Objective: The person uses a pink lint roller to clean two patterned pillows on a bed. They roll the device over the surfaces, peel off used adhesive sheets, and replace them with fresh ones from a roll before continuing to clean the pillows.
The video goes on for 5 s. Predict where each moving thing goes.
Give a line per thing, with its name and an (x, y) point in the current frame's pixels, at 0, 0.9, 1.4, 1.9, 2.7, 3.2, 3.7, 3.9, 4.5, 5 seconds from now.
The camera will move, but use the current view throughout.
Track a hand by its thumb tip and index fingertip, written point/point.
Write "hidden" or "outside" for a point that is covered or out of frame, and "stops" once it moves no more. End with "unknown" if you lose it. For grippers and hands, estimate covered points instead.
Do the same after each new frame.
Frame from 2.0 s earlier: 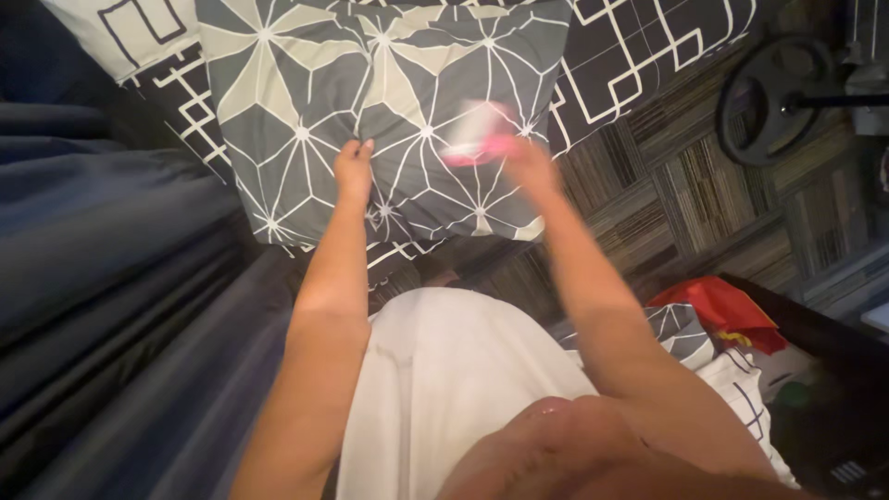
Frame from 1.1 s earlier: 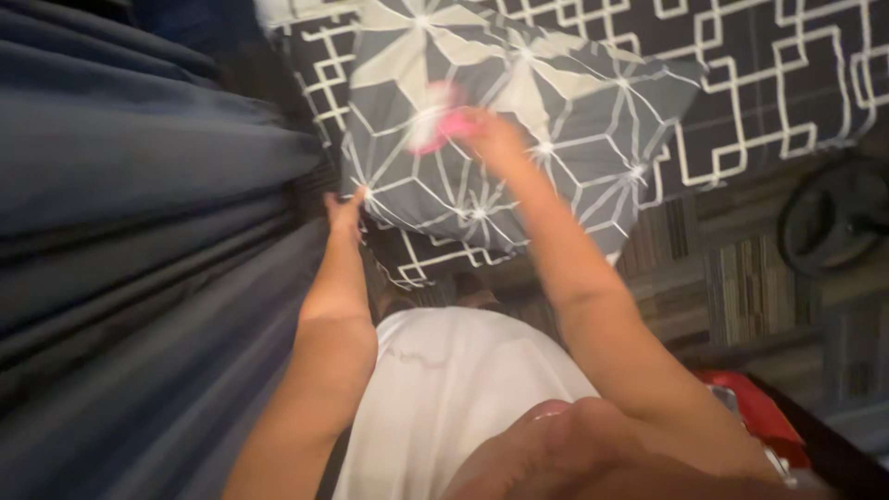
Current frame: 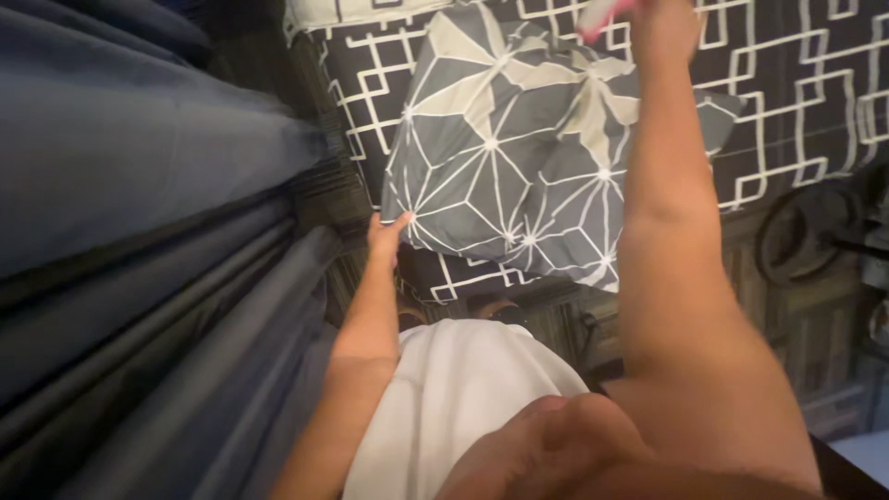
grey star-patterned pillow: (545, 156) (562, 175) (588, 171) outside outside outside outside outside outside outside
pink lint roller: (603, 17) (718, 328) (763, 329) (850, 425) outside hidden hidden hidden hidden hidden
lint roll with cardboard core: hidden (721, 309) (763, 318) (848, 413) hidden hidden hidden hidden hidden hidden
left hand: (410, 214)/(392, 206) (419, 208)/(412, 206) (506, 194)/(506, 191) outside outside outside (845, 193)/(775, 188) outside outside outside
right hand: (665, 18)/(659, 9) (705, 317)/(709, 315) (752, 320)/(751, 320) (816, 416)/(816, 414) outside outside outside outside outside outside

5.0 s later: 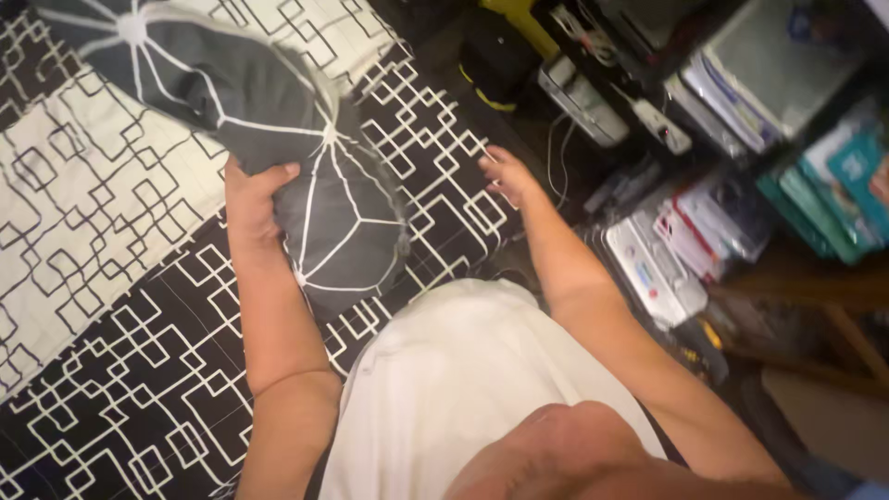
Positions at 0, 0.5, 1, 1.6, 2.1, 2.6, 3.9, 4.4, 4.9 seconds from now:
grey star-patterned pillow: (271, 139) (382, 142) (395, 157) (388, 145) (366, 116) outside outside stops
left hand: (290, 173)/(276, 129) (295, 128)/(284, 127) (382, 259)/(376, 260) (427, 214)/(420, 220) (394, 188)/(382, 196) (200, 18)/(182, 25) (418, 189)/(421, 204) (515, 183)/(514, 194) (480, 246)/(476, 261)
right hand: (483, 162)/(487, 150) (500, 42)/(491, 60) outside/(439, 16) (341, 24)/(346, 43) outside outside outside (295, 15)/(294, 21) (306, 29)/(309, 31)

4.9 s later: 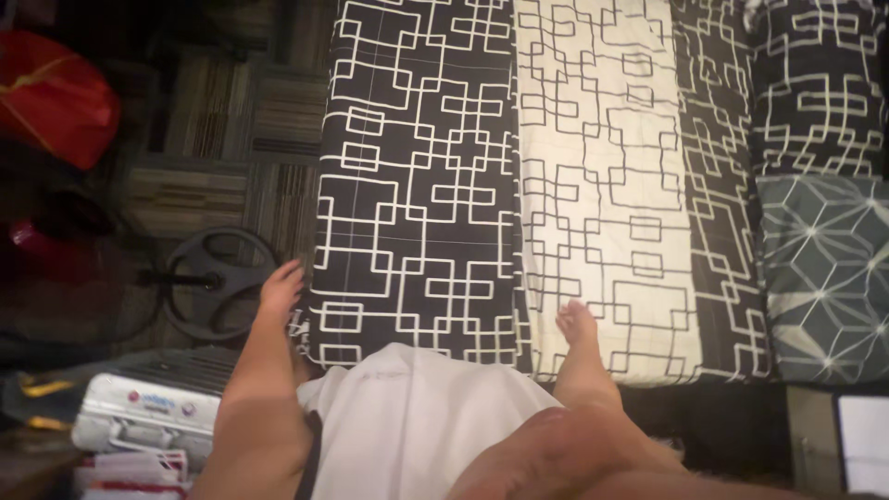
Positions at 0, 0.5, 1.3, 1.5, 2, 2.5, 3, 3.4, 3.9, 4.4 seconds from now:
left hand: (304, 269)/(299, 258) (324, 155)/(330, 145) (305, 72)/(312, 74) (339, 30)/(346, 30) outside/(240, 12) (307, 21)/(320, 22) outside outside outside outside
right hand: (577, 289)/(575, 291) (524, 234)/(535, 224) (518, 262)/(530, 266) (502, 235)/(513, 241) (495, 235)/(505, 242) (523, 270)/(537, 270) (450, 61)/(465, 57) outside outside outside

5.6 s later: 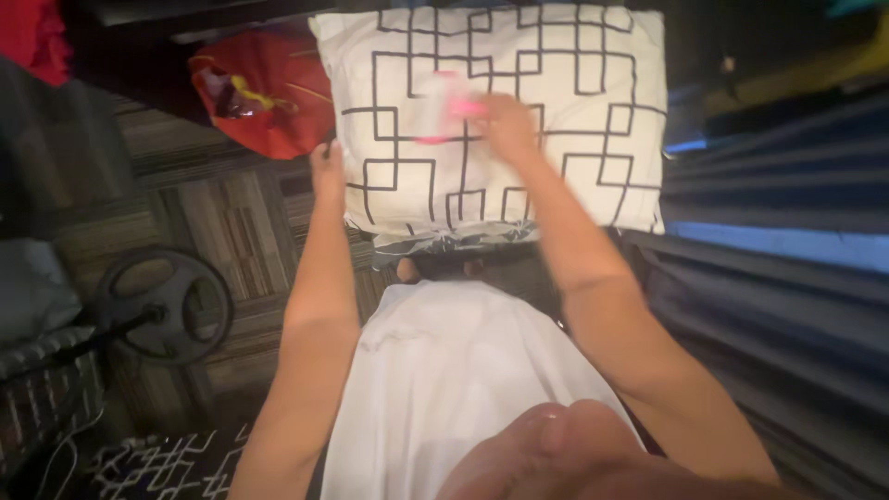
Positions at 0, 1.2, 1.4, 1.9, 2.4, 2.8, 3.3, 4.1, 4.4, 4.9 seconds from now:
pink lint roller: (458, 107) (729, 126) (689, 130) (413, 114) (702, 43) (560, 87) (485, 206) (435, 233) (445, 235) (460, 230)
white pillow with black squares: (497, 122) (490, 134) (491, 162) (484, 152) (476, 153) (497, 152) stops
lint roll with cardboard core: (435, 107) (711, 106) (686, 117) (391, 123) (669, 30) (518, 58) (441, 150) (396, 189) (402, 200) (420, 197)
left hand: (336, 148)/(332, 149) (336, 162)/(326, 152) (362, 189)/(340, 181) (350, 168)/(338, 169) (366, 155)/(336, 146) (483, 107)/(479, 96) (452, 165)/(417, 125) (402, 169)/(376, 124) (386, 190)/(379, 130) (411, 161)/(400, 150)
right hand: (474, 118)/(474, 98) (676, 148)/(686, 137) (663, 136)/(668, 130) (423, 115)/(426, 108) (708, 67)/(696, 74) (550, 108)/(545, 94) (497, 199)/(495, 169) (458, 219)/(455, 189) (473, 220)/(463, 193) (483, 214)/(475, 187)

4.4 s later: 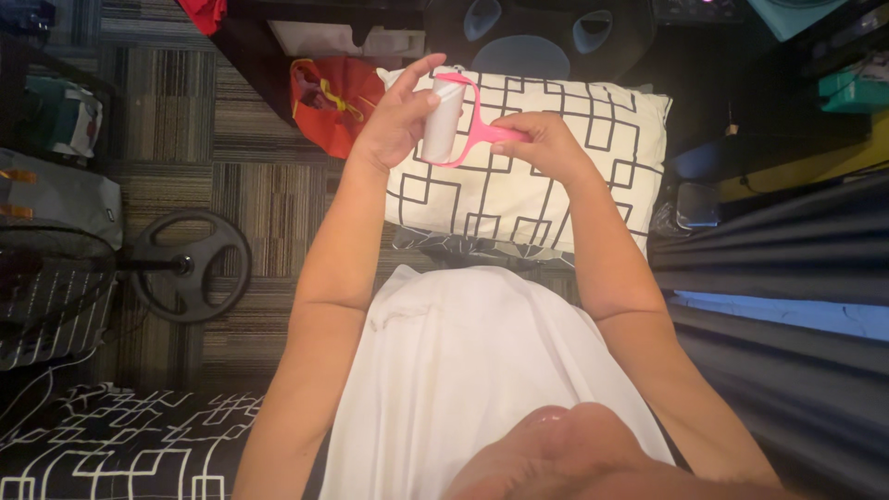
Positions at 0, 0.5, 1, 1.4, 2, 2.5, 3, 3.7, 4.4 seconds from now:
pink lint roller: (472, 128) (482, 131) (487, 134) (491, 133) (500, 115) (508, 123) (537, 126) (567, 112) (563, 123)
used white adhesive sheet: hidden hidden hidden hidden (460, 77) (471, 91) (492, 101) (511, 96) (493, 106)
lint roll with cardboard core: (443, 121) (457, 129) (464, 132) (467, 131) (474, 109) (479, 119) (525, 124) (559, 96) (556, 107)
left hand: (434, 101)/(440, 61) (457, 99)/(450, 89) (460, 104)/(455, 93) (455, 93)/(459, 88) (452, 78)/(451, 77) (458, 82)/(456, 85) (467, 84)/(467, 89) (465, 91)/(465, 93) (432, 87)/(431, 90)
right hand: (495, 152)/(491, 132) (504, 151)/(502, 131) (509, 152)/(506, 131) (513, 152)/(510, 133) (516, 139)/(516, 120) (522, 147)/(519, 127) (524, 131)/(519, 114) (526, 127)/(521, 118) (540, 131)/(527, 120)

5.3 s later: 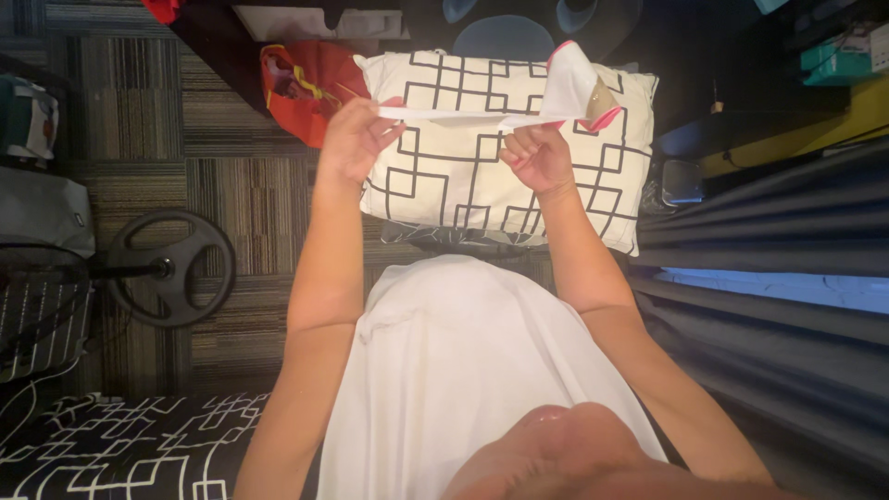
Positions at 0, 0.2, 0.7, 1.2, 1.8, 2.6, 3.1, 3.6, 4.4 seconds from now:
pink lint roller: (586, 100) (595, 100) (635, 94) (547, 126) (632, 170) (762, 185) (713, 150) (590, 137) (567, 145)
used white adhesive sheet: (458, 115) (456, 122) (364, 183) hidden hidden hidden hidden hidden hidden
lint roll with cardboard core: (583, 87) (592, 86) (640, 81) (540, 112) (614, 151) (768, 161) (702, 131) (582, 124) (488, 137)
left hand: (373, 110)/(374, 111) (370, 117)/(369, 117) (327, 127)/(319, 131) (526, 127)/(524, 125) (584, 148)/(564, 128) (770, 183)/(772, 143) (705, 150)/(699, 113) (590, 134)/(582, 116) (481, 124)/(482, 121)
right hand: (535, 127)/(541, 143) (540, 127)/(547, 137) (588, 110)/(583, 129) (526, 129)/(506, 120) (622, 180)/(632, 180) (752, 208)/(769, 199) (726, 140)/(732, 119) (594, 128)/(590, 107) (558, 152)/(580, 119)

